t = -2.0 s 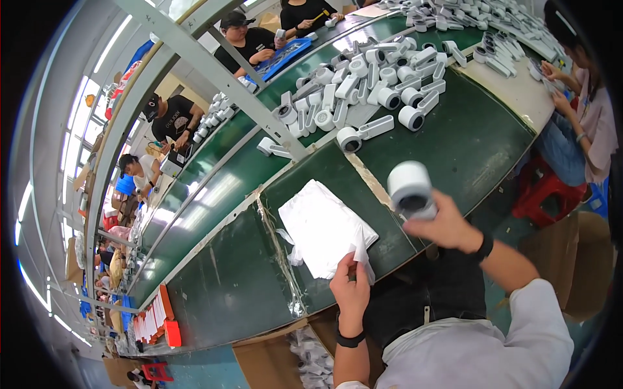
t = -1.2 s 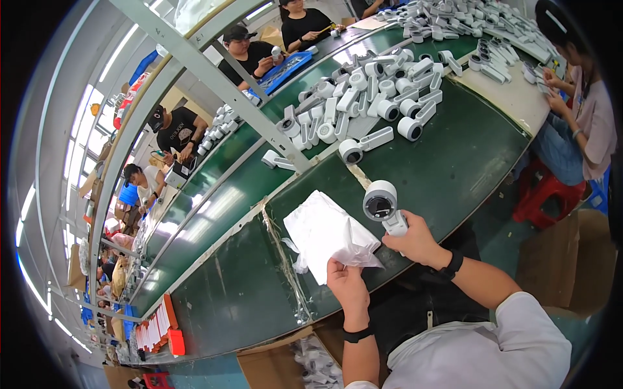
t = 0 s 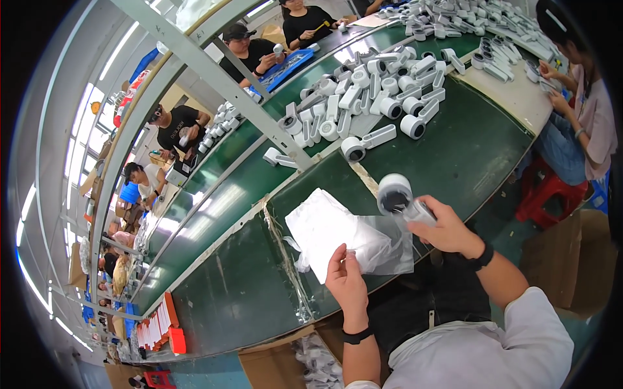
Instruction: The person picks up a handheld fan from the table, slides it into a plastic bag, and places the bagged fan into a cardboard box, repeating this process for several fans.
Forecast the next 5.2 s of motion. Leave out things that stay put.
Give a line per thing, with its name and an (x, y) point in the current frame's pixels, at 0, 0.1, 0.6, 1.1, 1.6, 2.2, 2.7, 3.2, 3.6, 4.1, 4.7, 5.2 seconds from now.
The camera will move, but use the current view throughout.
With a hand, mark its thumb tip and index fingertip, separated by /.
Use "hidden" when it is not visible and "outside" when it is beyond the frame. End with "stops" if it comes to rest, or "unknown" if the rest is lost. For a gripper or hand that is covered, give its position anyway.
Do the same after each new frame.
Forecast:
white handheld fan: (404, 202) (405, 236) (382, 262) (371, 250) (372, 245) (381, 220) (375, 219) (359, 222) (355, 223) (340, 233) (307, 248) (294, 249)
clear plastic bag: (380, 246) (376, 250) (368, 246) (365, 243) (359, 240) (370, 218) (370, 217) (357, 222) (352, 221) (340, 231) (304, 247) (291, 247)
left hand: (348, 253)/(344, 245) (352, 251)/(348, 242) (350, 260)/(349, 253) (380, 259)/(377, 253) (373, 261)/(370, 252) (388, 270)/(381, 258) (377, 259)/(369, 249) (359, 262)/(357, 258) (359, 263)/(357, 263) (358, 265)/(338, 253) (332, 269)/(311, 264) (317, 284)/(301, 276)
right hand: (410, 228)/(412, 208) (419, 241)/(411, 220) (399, 267)/(376, 247) (383, 262)/(374, 236) (381, 253)/(375, 229) (389, 228)/(382, 213) (384, 225)/(379, 212) (367, 221)/(359, 220) (360, 221)/(353, 223) (352, 231)/(346, 229) (372, 262)/(367, 256) (379, 263)/(372, 256)

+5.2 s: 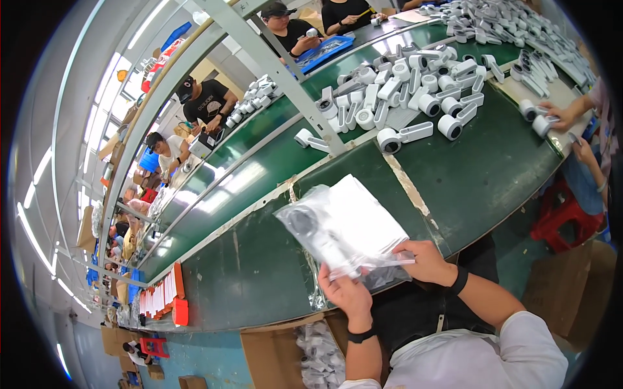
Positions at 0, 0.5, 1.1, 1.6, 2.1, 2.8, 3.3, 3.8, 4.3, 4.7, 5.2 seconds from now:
white handheld fan: (317, 233) (266, 273) (266, 275) (262, 274) (263, 276) stops
clear plastic bag: (314, 231) (263, 274) (263, 273) (259, 272) (260, 274) stops
clear plastic bag: (378, 270) (375, 276) (376, 274) (377, 266) (377, 267) (376, 266) (374, 264) (378, 268) (391, 262) (398, 255) (394, 266)
left hand: (337, 272)/(321, 263) (270, 292)/(275, 298) (285, 289)/(271, 286) (275, 288)/(273, 290) (270, 290)/(267, 290) (271, 293)/(268, 292) (271, 295)/(268, 291) (274, 294)/(268, 293) (282, 291)/(276, 290) (284, 289)/(276, 288) (285, 308)/(277, 306)
right hand: (400, 259)/(395, 251) (407, 259)/(401, 250) (408, 256)/(401, 247) (409, 248)/(400, 240) (406, 251)/(398, 242) (405, 250)/(398, 242) (405, 250)/(398, 242) (408, 251)/(401, 242) (419, 241)/(413, 236) (423, 231)/(421, 229) (416, 248)/(418, 245)

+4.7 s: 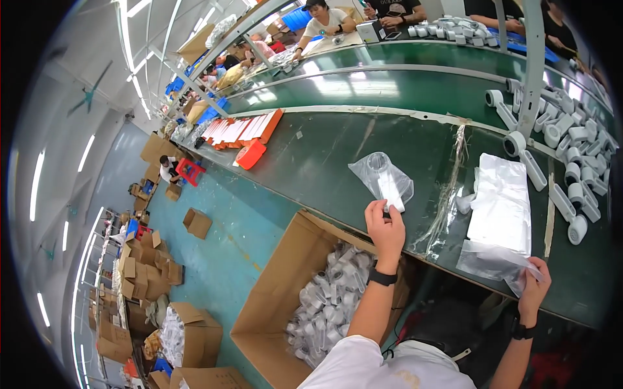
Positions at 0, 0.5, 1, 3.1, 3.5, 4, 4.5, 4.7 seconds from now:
clear plastic bag: (382, 179) (396, 183) stops
white handheld fan: (569, 216) (569, 216) (569, 216) (503, 281) (501, 291) (491, 296) (496, 287) (491, 292)
clear plastic bag: (496, 265) (488, 270) (484, 259) (502, 227) (501, 230) (502, 247) stops
left hand: (393, 207)/(386, 200) (387, 226)/(383, 219) (491, 285)/(497, 268) (501, 225)/(501, 213) (497, 223)/(499, 215) (503, 230)/(502, 223) (502, 232)/(501, 227) (506, 230)/(504, 228)
right hand: (529, 265)/(528, 262) (514, 273)/(517, 272) (503, 267)/(505, 272) (528, 307)/(534, 295) (519, 322)/(518, 306) (505, 320)/(512, 291) (511, 307)/(515, 277) (507, 312)/(509, 280)

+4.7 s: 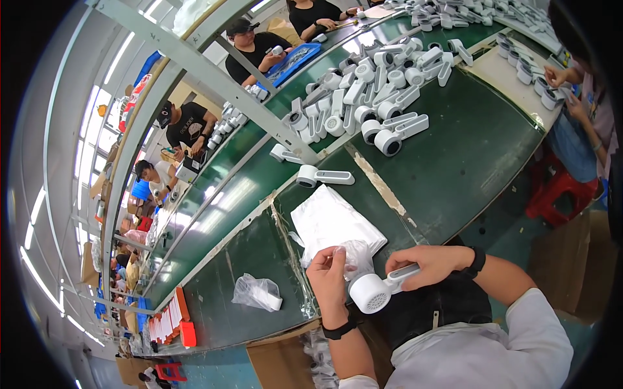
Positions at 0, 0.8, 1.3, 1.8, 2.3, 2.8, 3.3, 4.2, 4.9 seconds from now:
white handheld fan: (383, 287) (377, 255) (373, 237) (346, 255) (307, 267) (250, 317) (250, 306) (247, 305) (247, 300)
clear plastic bag: (354, 259) (352, 252) (362, 236) (337, 251) (307, 267) (249, 314) (248, 304) (246, 303) (246, 298)
left hand: (341, 249)/(341, 248) (344, 255)/(342, 254) (391, 273)/(392, 269) (371, 266)/(363, 251) (336, 278)/(328, 262) (252, 331)/(246, 335) (268, 313)/(252, 319) (262, 317)/(253, 320) (257, 312)/(247, 313)
right hand: (403, 289)/(382, 271) (391, 261)/(376, 242) (384, 246)/(377, 221) (370, 252)/(364, 235) (380, 256)/(379, 253) (390, 249)/(388, 244) (395, 247)/(394, 245) (394, 249)/(393, 246) (408, 168)/(406, 145)

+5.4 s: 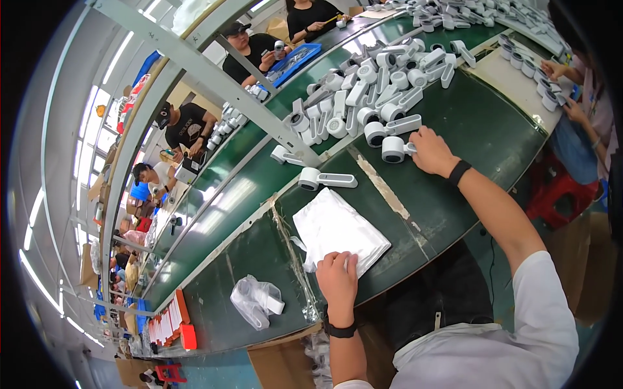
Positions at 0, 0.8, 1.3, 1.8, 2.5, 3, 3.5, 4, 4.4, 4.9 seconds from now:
white handheld fan: (265, 299) (265, 299) (265, 299) (265, 299) (265, 299) (265, 299) (265, 299) (265, 299) (264, 291) (256, 285)
clear plastic bag: (266, 297) (266, 297) (266, 297) (266, 297) (266, 297) (266, 297) (266, 297) (266, 297) (264, 289) (256, 284)
white handheld fan: (402, 149) (379, 230) (400, 228) (400, 269) (387, 249) (377, 247) (253, 318) (241, 317) stops
clear plastic bag: hidden (368, 260) (375, 257) (373, 252) (385, 247) (376, 251) (255, 317) (239, 315) stops
left hand: (352, 257)/(347, 254) (354, 253)/(353, 252) (362, 258)/(360, 257) (366, 258)/(366, 255) (402, 270)/(400, 267) (393, 275)/(382, 254) (281, 332)/(271, 326) (255, 327)/(247, 328) (282, 293)/(265, 293) (269, 303)/(259, 303)
right hand: (418, 152)/(415, 142) (377, 257)/(383, 233) (404, 252)/(405, 225) (410, 276)/(391, 244) (393, 262)/(390, 229) (389, 257)/(386, 239) (391, 276)/(387, 271) (396, 261)/(394, 257) stops

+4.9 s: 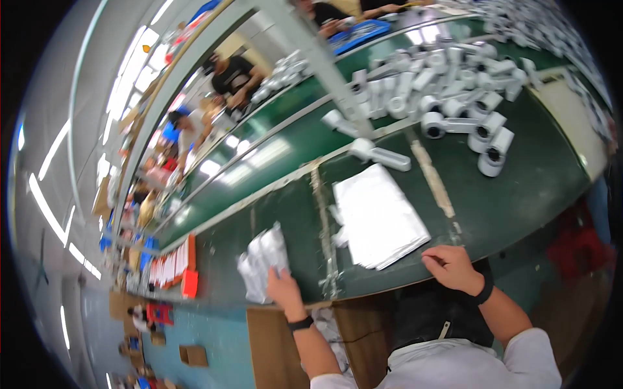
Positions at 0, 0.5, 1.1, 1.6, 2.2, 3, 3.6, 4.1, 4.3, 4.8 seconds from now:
white handheld fan: (494, 154) (493, 155) (478, 180) (446, 224) (435, 216) (434, 272) (428, 236) (410, 241) (368, 257) (225, 296)
clear plastic bag: hidden hidden hidden (383, 231) (405, 251) (413, 249) (426, 229) (412, 243) (378, 260) (224, 295)
left hand: (284, 271)/(272, 269) (375, 260)/(367, 248) (386, 242)/(380, 237) (384, 239)/(381, 239) (392, 246)/(394, 243) (411, 247)/(412, 246) (437, 271)/(437, 267) (420, 267)/(415, 249) (383, 280)/(380, 259) (235, 304)/(229, 306)
right hand: (426, 259)/(425, 256) (511, 153)/(503, 136) (492, 196)/(491, 175) (438, 261)/(440, 238) (427, 242)/(434, 223) (451, 283)/(436, 236) (429, 255)/(433, 228) (430, 254)/(430, 235) (429, 256)/(427, 251) (427, 257)/(427, 254)

